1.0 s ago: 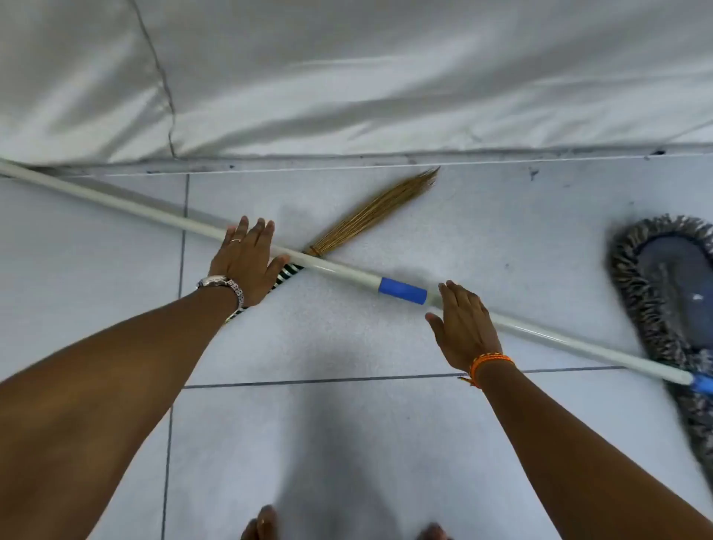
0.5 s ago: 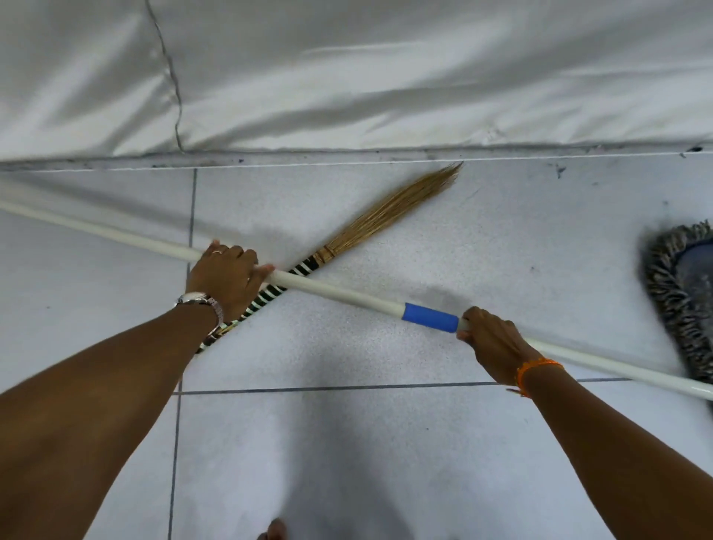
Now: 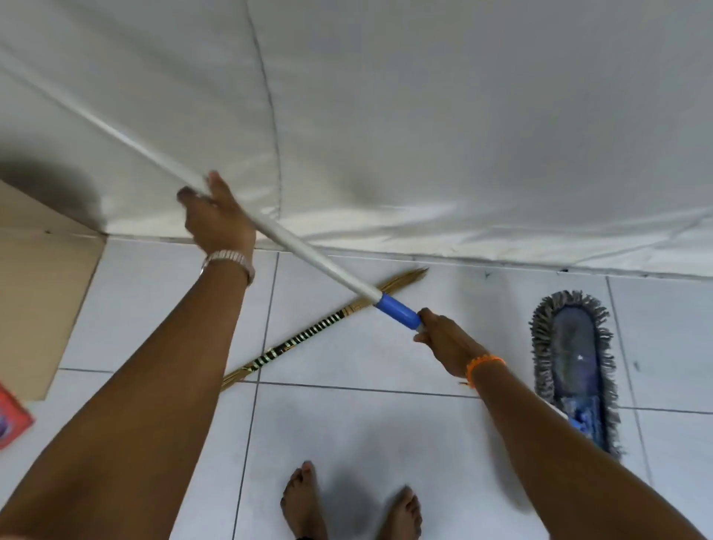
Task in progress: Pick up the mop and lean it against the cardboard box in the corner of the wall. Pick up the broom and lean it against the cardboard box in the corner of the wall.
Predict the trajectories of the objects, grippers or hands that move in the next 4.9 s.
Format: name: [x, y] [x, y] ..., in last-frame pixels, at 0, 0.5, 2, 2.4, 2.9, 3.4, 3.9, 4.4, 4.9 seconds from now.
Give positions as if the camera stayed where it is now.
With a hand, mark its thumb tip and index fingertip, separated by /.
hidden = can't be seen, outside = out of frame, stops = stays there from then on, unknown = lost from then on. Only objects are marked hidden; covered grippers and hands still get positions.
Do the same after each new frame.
flat mop with white and blue handle: [398, 311] [222, 280] outside outside outside outside [83, 258] stops
right hand: [419, 331]/[417, 327] [318, 259]/[328, 239] outside outside outside outside outside unknown

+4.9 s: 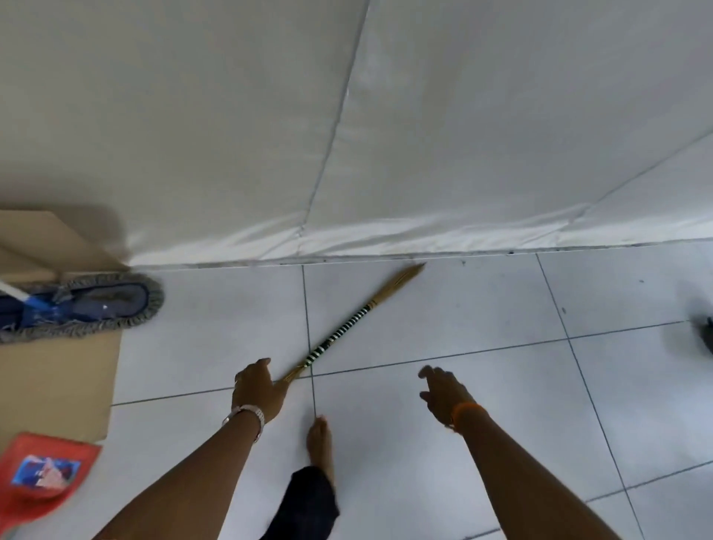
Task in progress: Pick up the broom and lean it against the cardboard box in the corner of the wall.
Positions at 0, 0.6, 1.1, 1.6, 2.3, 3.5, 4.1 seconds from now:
straw broom with striped handle: [345, 327] [345, 327] [348, 334] [348, 305] outside outside outside
left hand: [289, 377]/[268, 359] [315, 370]/[305, 357] [301, 380]/[301, 369] [233, 290]/[174, 301] unknown
right hand: [423, 391]/[420, 374] [374, 323]/[364, 311] [371, 321]/[362, 317] [374, 317]/[366, 308] outside outside outside

